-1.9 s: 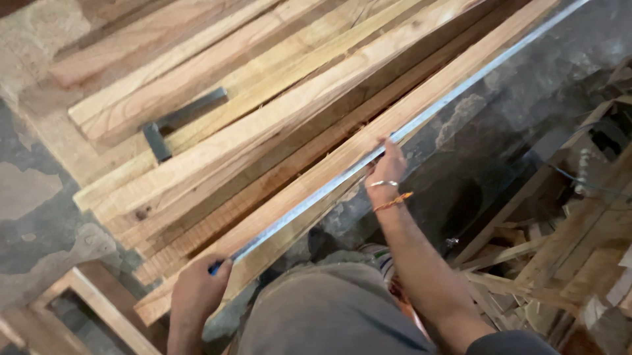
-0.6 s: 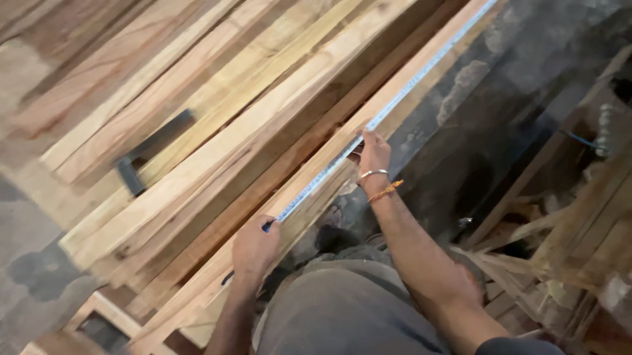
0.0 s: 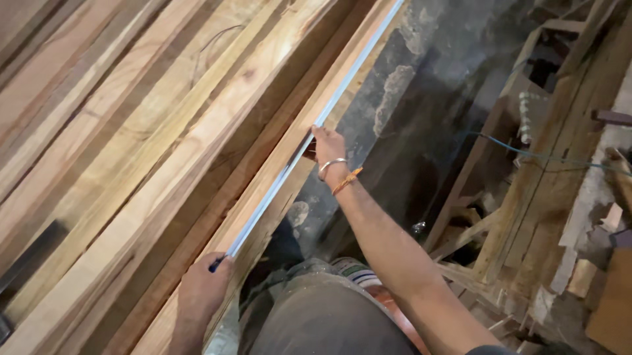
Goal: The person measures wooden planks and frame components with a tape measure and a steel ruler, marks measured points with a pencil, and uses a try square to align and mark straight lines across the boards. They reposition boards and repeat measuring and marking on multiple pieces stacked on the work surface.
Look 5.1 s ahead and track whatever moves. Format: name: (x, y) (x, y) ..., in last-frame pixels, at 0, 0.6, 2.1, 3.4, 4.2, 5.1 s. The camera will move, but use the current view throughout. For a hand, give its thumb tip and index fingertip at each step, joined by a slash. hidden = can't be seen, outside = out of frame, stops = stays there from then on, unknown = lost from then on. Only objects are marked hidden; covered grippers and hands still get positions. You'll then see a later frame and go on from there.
white tape measure: (214, 264) (288, 139) (296, 134) (212, 252) outside outside
blue pencil: hidden hidden (389, 18) (304, 192) outside outside
left hand: (229, 258)/(224, 256) (298, 139)/(292, 144) (297, 142)/(287, 152) (221, 247)/(219, 246) outside outside
right hand: (314, 124)/(308, 129) (377, 26)/(370, 35) (376, 20)/(375, 33) (290, 206)/(289, 209) outside outside

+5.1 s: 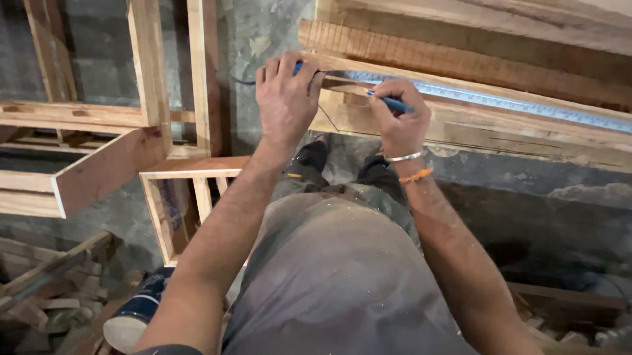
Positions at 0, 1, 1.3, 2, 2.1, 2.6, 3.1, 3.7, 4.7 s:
white tape measure: (298, 69) (305, 71) (306, 71) (307, 70) (307, 70) (305, 71) (308, 87) (419, 103) (392, 68)
blue pencil: (391, 103) (383, 96) (385, 94) (386, 93) (386, 92) (385, 91) (385, 125) (480, 142) (445, 91)
left hand: (322, 76)/(314, 70) (321, 79)/(313, 65) (320, 79)/(314, 66) (318, 76)/(312, 64) (318, 76)/(311, 64) (317, 77)/(312, 66) (319, 85)/(315, 78) (441, 122)/(433, 119) (426, 65)/(411, 59)
right hand: (374, 98)/(381, 95) (368, 86)/(372, 85) (370, 85)/(372, 84) (369, 84)/(373, 84) (369, 83)/(372, 84) (367, 84)/(370, 83) (367, 106)/(360, 111) (480, 119)/(470, 111) (425, 84)/(430, 76)

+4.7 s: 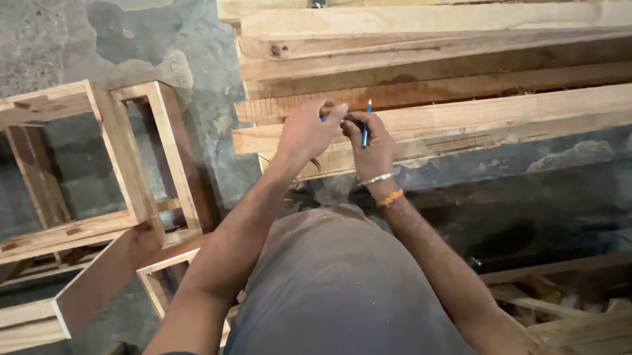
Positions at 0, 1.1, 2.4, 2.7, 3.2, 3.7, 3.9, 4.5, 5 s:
white tape measure: (325, 116) (313, 87) stops
blue pencil: (366, 124) (349, 86) (317, 184) (313, 184) (312, 189) (301, 172) (298, 170) (294, 169) hidden
steel try square: hidden outside (287, 141) (287, 140) (283, 138) stops
left hand: (341, 110)/(332, 108) outside (258, 137)/(271, 113) (265, 134)/(268, 117) stops
right hand: (349, 123)/(350, 116) (335, 90)/(338, 82) (298, 184)/(301, 170) (293, 181)/(298, 169) (295, 180)/(299, 175) (300, 169)/(299, 155) (292, 164)/(297, 151) (286, 165)/(291, 149) (292, 154)/(294, 142)

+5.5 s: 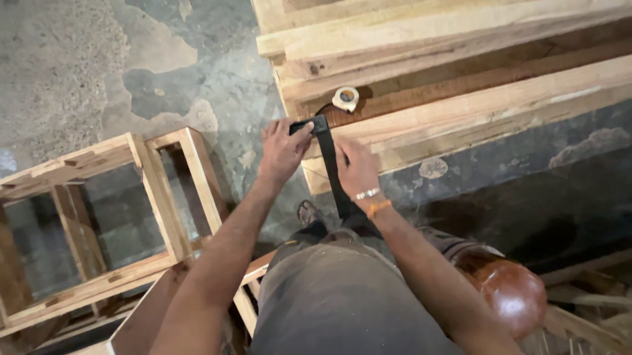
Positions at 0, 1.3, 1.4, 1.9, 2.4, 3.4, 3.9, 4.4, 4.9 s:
blue pencil: hidden (353, 164) (350, 151) (365, 140) (384, 127) (433, 70) (424, 73) (401, 93) (414, 90)
steel try square: (325, 143) (327, 143) (327, 143) (327, 141) (337, 118) (409, 70) (402, 81) stops
long smooth pinkish plank: (464, 107) (464, 107) (464, 107) (464, 107) (464, 107) (464, 107) (485, 105) (473, 104) (480, 99)
left hand: (310, 141)/(312, 126) (313, 139)/(314, 123) (312, 138)/(314, 123) (312, 137)/(311, 122) (314, 122)/(305, 107) (402, 110)/(389, 108) (376, 132)/(374, 109) (331, 151)/(322, 130) (332, 139)/(325, 119)
right hand: (337, 149)/(337, 142) (344, 153)/(343, 143) (341, 146)/(340, 135) (353, 168)/(349, 158) (370, 156)/(373, 133) (430, 86)/(425, 82) (421, 90)/(417, 87) (403, 133)/(394, 103) (410, 123)/(400, 94)

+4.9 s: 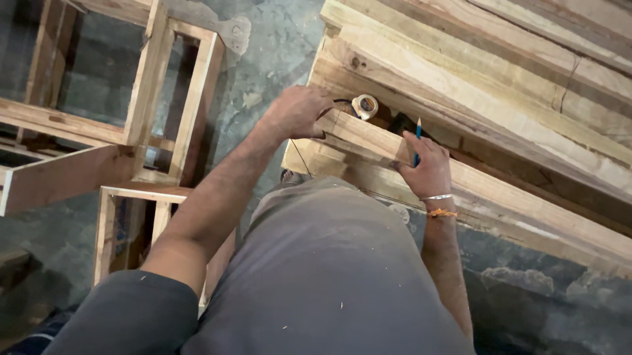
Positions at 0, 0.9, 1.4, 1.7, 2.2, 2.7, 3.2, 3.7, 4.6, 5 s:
white tape measure: (364, 106) (364, 106) (364, 106) (362, 108) (367, 115) (376, 116) (356, 145) (376, 108) (408, 38) (401, 44)
blue pencil: (418, 140) (406, 147) (406, 147) (429, 122) (441, 133) (454, 146) (428, 161) (448, 136) (446, 35) (422, 94)
steel try square: (405, 122) (405, 122) (405, 122) (403, 123) (431, 144) (466, 148) (439, 165) (457, 134) (453, 45) (447, 45)
left hand: (324, 133)/(330, 112) (319, 142)/(324, 123) (327, 140)/(323, 121) (361, 111)/(348, 100) (372, 124)/(362, 107) (377, 133)/(375, 104) (359, 163)/(359, 131) (374, 128)/(377, 92) (413, 52)/(401, 31) (295, 59)/(287, 58)
right hand: (397, 165)/(405, 136) (385, 171)/(394, 144) (383, 170)/(395, 146) (395, 127)/(413, 128) (385, 120)/(402, 130) (417, 150)/(433, 151) (392, 167)/(412, 161) (404, 144)/(430, 132) (420, 48)/(431, 45) (407, 102)/(410, 98)

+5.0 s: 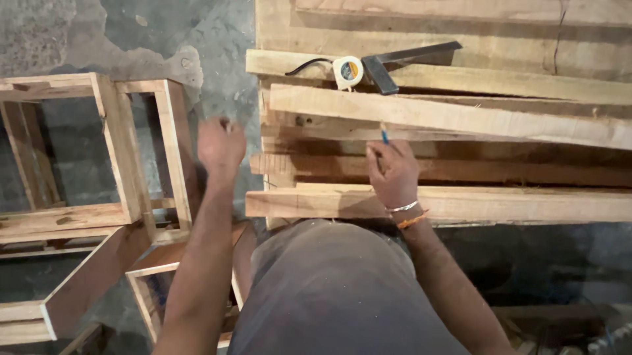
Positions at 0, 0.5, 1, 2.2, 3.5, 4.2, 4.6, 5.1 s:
white tape measure: (348, 72) (348, 72) (348, 72) (348, 72) (348, 72) (354, 65) (370, 87) (394, 122)
blue pencil: (384, 135) (443, 167) hidden hidden (389, 185) (385, 188) (388, 187) (435, 165)
long plank with saw marks: (444, 171) (469, 168) (479, 172) (471, 204) (455, 201) (478, 206) stops
left hand: (243, 124)/(235, 123) (260, 148)/(254, 142) (229, 140)/(220, 161) (224, 179)/(227, 189) (284, 219)/(284, 193) (360, 72)/(350, 46) (353, 82)/(339, 52) (406, 106)/(395, 108)
right hand: (370, 149)/(372, 144) (403, 173)/(427, 164) (524, 174)/(502, 168) (493, 211)/(485, 201) (383, 217)/(382, 194) (373, 210)/(373, 192) (383, 208)/(378, 195) (420, 175)/(420, 158)

